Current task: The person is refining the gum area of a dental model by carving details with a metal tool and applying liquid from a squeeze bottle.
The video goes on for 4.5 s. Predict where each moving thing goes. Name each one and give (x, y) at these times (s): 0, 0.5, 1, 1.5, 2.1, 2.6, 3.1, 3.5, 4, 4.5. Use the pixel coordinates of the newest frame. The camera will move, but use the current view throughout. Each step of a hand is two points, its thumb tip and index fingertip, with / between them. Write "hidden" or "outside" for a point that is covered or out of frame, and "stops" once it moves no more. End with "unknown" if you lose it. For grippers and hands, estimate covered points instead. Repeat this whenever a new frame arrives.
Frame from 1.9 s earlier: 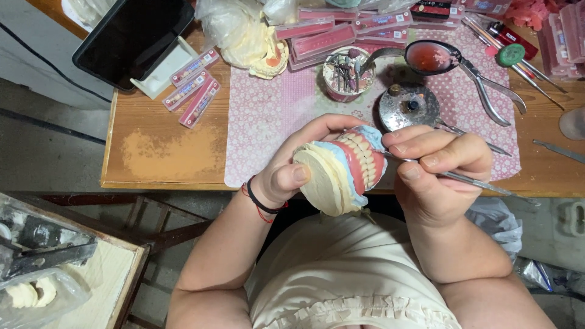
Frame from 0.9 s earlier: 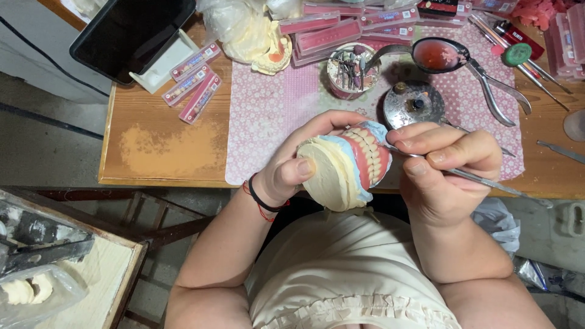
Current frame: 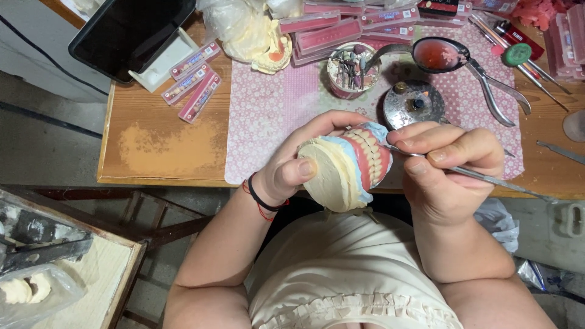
metal wax carving tool: (471, 174) (467, 176) (461, 185) (459, 182) (452, 187) (458, 181) (472, 181) (477, 185) (472, 195) (465, 182)
left hand: (312, 166)/(363, 122) (312, 164)/(363, 124) (309, 163)/(362, 126) (309, 165)/(363, 128) (306, 164)/(362, 126) (308, 165)/(362, 126) (315, 168)/(364, 126) (315, 167)/(364, 125) (314, 169)/(364, 125) (309, 188)/(361, 121)
right hand: (412, 165)/(438, 161) (411, 169)/(437, 164) (408, 174)/(432, 171) (411, 172)/(435, 171) (406, 175)/(430, 176) (411, 173)/(437, 168) (413, 168)/(438, 167) (414, 172)/(440, 171) (413, 175)/(437, 177) (434, 175)/(458, 171)

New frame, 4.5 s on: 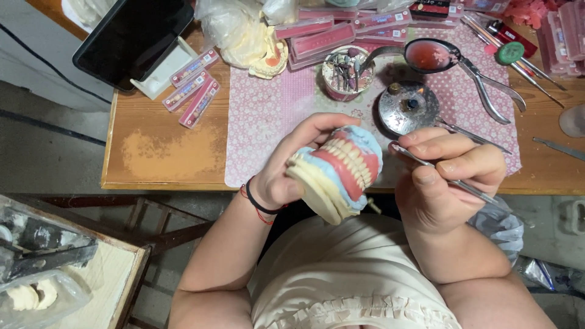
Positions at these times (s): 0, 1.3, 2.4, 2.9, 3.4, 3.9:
lower denture model on articulator half: (329, 184) (357, 181) (357, 165) (353, 163) (340, 169) (335, 170)
upper denture model on articulator half: (357, 149) (359, 143) (359, 132) (355, 129) (339, 134) (334, 138)
metal wax carving tool: (452, 179) (513, 153) (524, 6) (519, 5) (533, 45) (474, 105)
left hand: (299, 188)/(351, 123) (352, 198)/(352, 123) (363, 189)/(352, 112) (360, 187)/(348, 109) (338, 192)/(334, 112) (345, 183)/(326, 112)
right hand: (422, 173)/(445, 168) (464, 130)/(496, 138) (470, 24)/(502, 24) (475, 17)/(503, 24) (530, 55)/(523, 49) (477, 109)/(479, 98)

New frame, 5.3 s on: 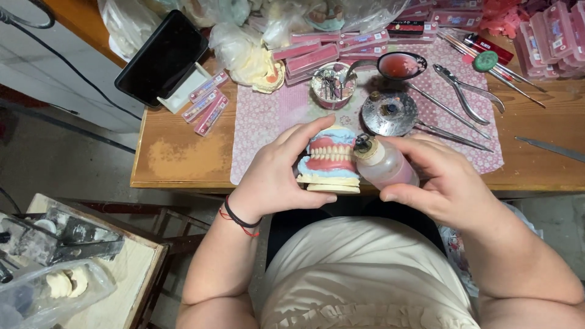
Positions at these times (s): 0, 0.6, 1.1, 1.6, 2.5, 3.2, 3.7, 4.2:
lower denture model on articulator half: (329, 172) (327, 176) (327, 179) (321, 181) (314, 176) (319, 170) (325, 170) (334, 167)
translucent squeeze bottle: (386, 164) (388, 166) (391, 166) (390, 168) (397, 159) (385, 162) (371, 165) (569, 99)
left hand: (332, 199)/(332, 119) (331, 205)/(329, 123) (328, 207)/(329, 125) (316, 211)/(324, 126) (316, 194)/(319, 119) (319, 191)/(319, 119) (342, 192)/(323, 118) (343, 203)/(323, 123)
right hand: (384, 196)/(380, 142) (384, 195)/(384, 145) (383, 195)/(385, 145) (384, 195)/(386, 146) (394, 190)/(398, 137) (386, 191)/(391, 139) (371, 195)/(373, 142) (542, 117)/outside

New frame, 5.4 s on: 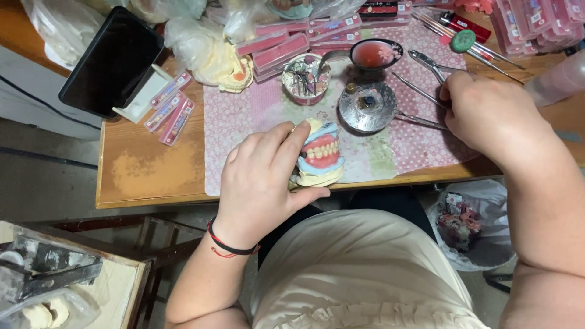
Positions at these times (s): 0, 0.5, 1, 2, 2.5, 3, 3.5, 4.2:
metal wax carving tool: (433, 99) (478, 126) (426, 133) (424, 133) (423, 133) (417, 145) (415, 147) (415, 154)
right hand: (457, 111)/(459, 93) (412, 141)/(428, 134) (366, 137)/(381, 134) (364, 137)/(377, 137) (363, 141)/(378, 138) (354, 143)/(366, 145) (354, 144)/(365, 144) (351, 151)/(360, 149)

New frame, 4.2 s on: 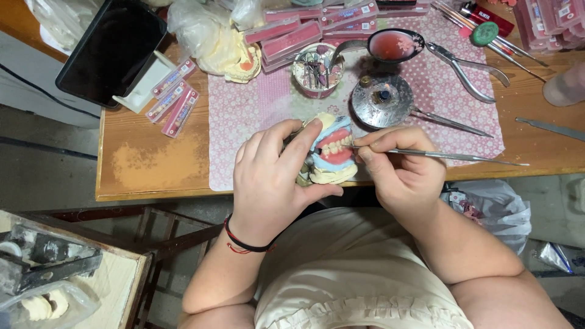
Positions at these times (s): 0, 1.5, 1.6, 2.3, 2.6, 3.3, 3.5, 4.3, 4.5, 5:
lower denture model on articulator half: (334, 164) (335, 166) (336, 166) (336, 166) (336, 167) (311, 174) (293, 185) (295, 193) stops
upper denture model on articulator half: (332, 129) (333, 132) (334, 132) (333, 131) (332, 132) (302, 140) (284, 150) stops
metal wax carving tool: (439, 155) outside outside outside (523, 48) (451, 87) stops
left hand: (347, 193)/(317, 123) (348, 196)/(317, 128) (348, 196)/(318, 128) (347, 199)/(317, 125) (295, 155)/(307, 109) (279, 146)/(298, 133) (292, 147)/(294, 127) (293, 144)/(300, 131) (294, 142)/(301, 130) (293, 138)/(301, 127)
right hand: (366, 149)/(376, 148) (430, 12)/(437, 17) (431, 10)/(437, 15) outside/(440, 2) (517, 60)/(522, 48) (452, 121)/(447, 118) (329, 210)/(333, 154) (294, 220)/(316, 164) (292, 219)/(317, 164) (296, 216)/(317, 162)

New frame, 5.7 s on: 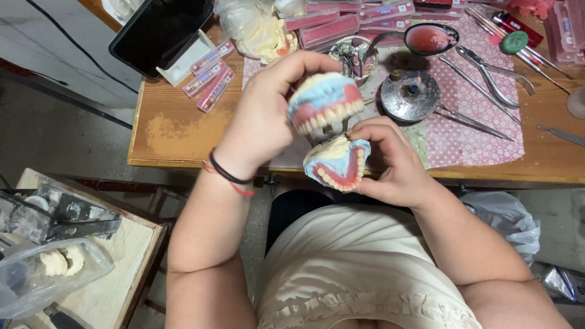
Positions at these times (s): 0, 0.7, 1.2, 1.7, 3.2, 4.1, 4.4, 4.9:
lower denture model on articulator half: (337, 164) (363, 184) (390, 201) (397, 157) (350, 115) (343, 121) (344, 125) (336, 120)
upper denture model on articulator half: (325, 101) (332, 128) (366, 204) (246, 94) (237, 95) stops
translucent squeeze bottle: (577, 102) (577, 102) (577, 102) (577, 102) outside (396, 157) (400, 145) (393, 168)
left hand: (339, 109)/(338, 72) (353, 138)/(354, 104) (383, 173)/(377, 163) (266, 110)/(234, 84) (365, 151)/(326, 73) (334, 153)/(314, 85) (336, 153)/(316, 90) (339, 143)/(302, 86)
right hand: (348, 184)/(356, 136) (384, 131)/(356, 131) (392, 138)/(371, 160) (464, 106)/(430, 124) (581, 100)/outside (379, 181)/(401, 141) (382, 167)/(410, 129) (377, 191)/(395, 151)

